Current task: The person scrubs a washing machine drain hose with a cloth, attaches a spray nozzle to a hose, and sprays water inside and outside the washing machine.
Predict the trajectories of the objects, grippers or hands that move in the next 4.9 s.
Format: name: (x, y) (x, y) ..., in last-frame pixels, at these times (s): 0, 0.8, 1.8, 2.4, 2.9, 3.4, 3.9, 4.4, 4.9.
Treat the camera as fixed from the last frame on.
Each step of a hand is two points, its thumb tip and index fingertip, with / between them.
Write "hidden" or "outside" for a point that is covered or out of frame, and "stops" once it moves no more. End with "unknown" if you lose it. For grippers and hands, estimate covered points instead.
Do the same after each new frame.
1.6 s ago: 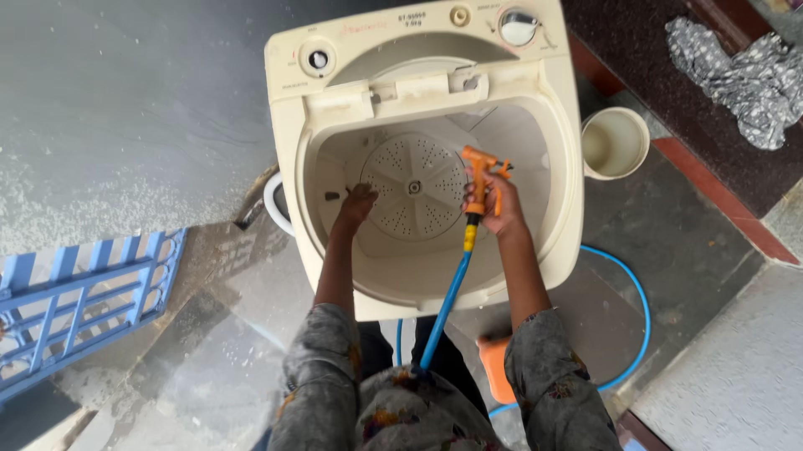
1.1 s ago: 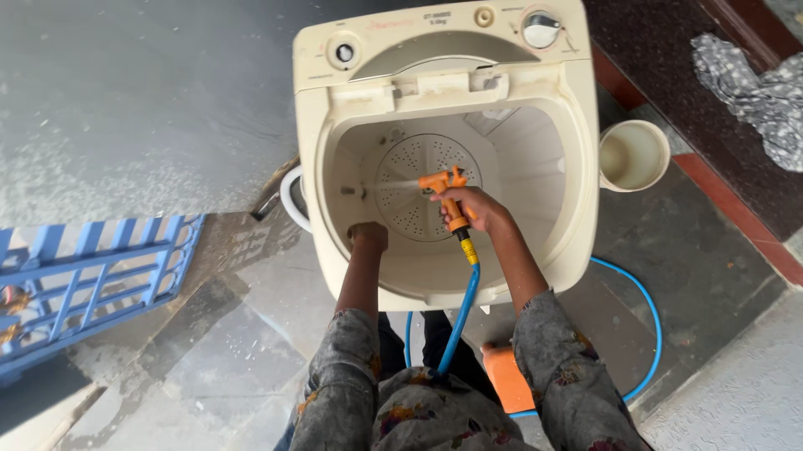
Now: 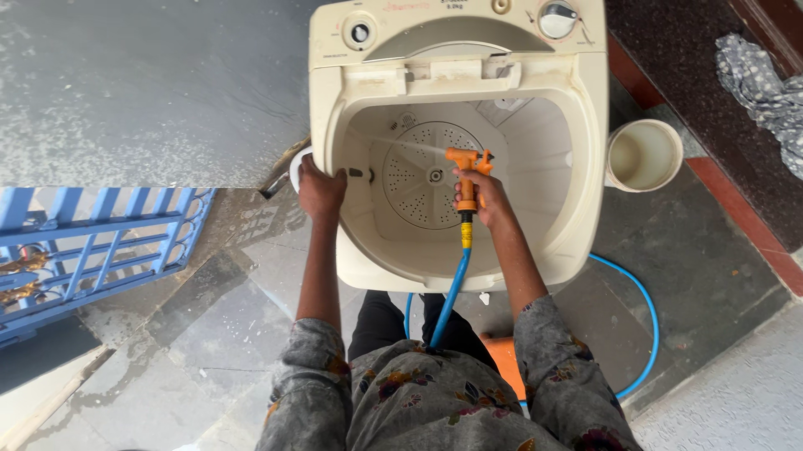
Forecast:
orange spray nozzle: (467, 174) (419, 175) (474, 310) (500, 432) (453, 441) (355, 397) (281, 400) (243, 408) (281, 393)
blue water hose: (452, 294) (417, 304) (397, 403) outside outside outside outside outside outside
left hand: (344, 172)/(314, 159) (352, 172)/(322, 155) (351, 207)/(325, 177) (308, 435)/(304, 426) outside (285, 417)/(286, 408) outside/(214, 447) outside outside
right hand: (464, 173)/(455, 174) (414, 182)/(407, 177) (461, 311)/(457, 309) (497, 424)/(494, 421) (444, 438)/(442, 440) (346, 402)/(346, 407) (269, 404)/(277, 411) (233, 417)/(246, 409) (271, 401)/(282, 396)

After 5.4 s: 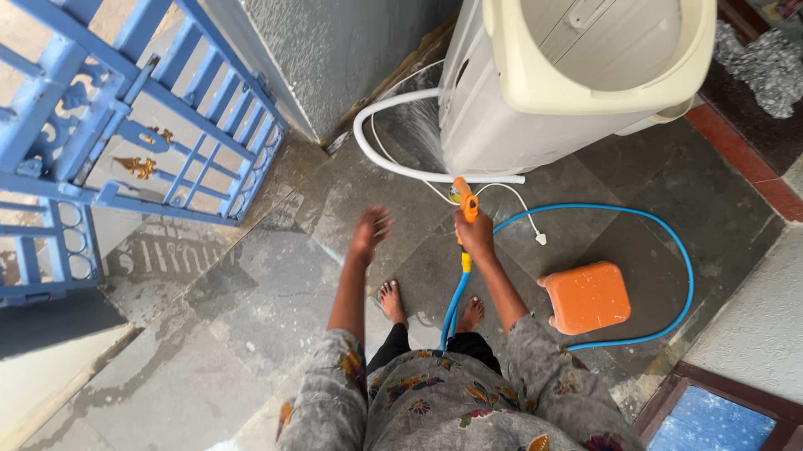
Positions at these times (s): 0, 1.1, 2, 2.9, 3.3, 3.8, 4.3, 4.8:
orange spray nozzle: (468, 204) (476, 224) (574, 228) (609, 224) (611, 203) (682, 171) (707, 104) outside
blue water hose: (454, 306) (480, 321) (517, 315) (531, 313) (535, 303) (582, 279) (619, 217) (639, 103)
left hand: (376, 210)/(384, 209) (460, 220)/(479, 232) (554, 218)/(571, 222) (594, 210)/(605, 220) (598, 199)/(594, 192) (642, 234)/(628, 217) (667, 166)/(664, 144) (732, 21)/outside
right hand: (457, 211)/(458, 220) (469, 232)/(468, 237) (559, 236)/(557, 234) (592, 226)/(589, 225) (595, 214)/(594, 203) (673, 181)/(674, 163) (771, 103)/(715, 83) outside

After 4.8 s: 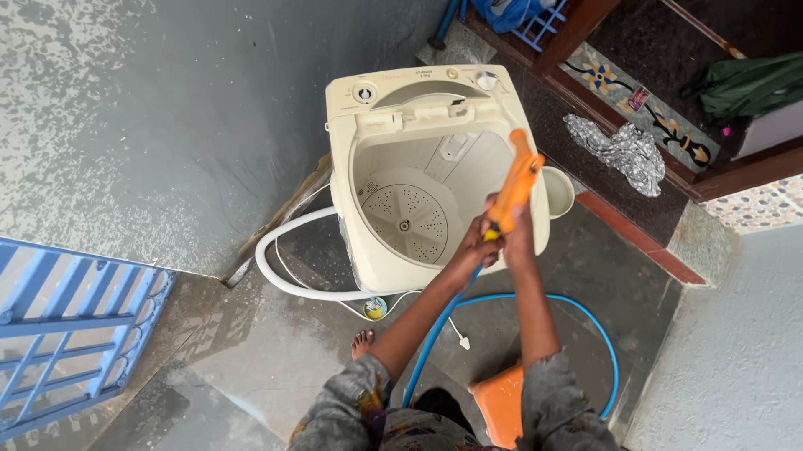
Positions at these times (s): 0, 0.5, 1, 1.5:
orange spray nozzle: (516, 182) (504, 64) (470, 61) (458, 69)
blue water hose: (433, 332) (486, 188) (487, 173) (488, 169)
left hand: (500, 247)/(496, 218) (483, 207)/(485, 208) (491, 193)/(489, 208) (495, 188)/(493, 203)
right hand: (522, 211)/(499, 198) (519, 62)/(496, 81) (481, 49)/(466, 69) (464, 55)/(455, 74)

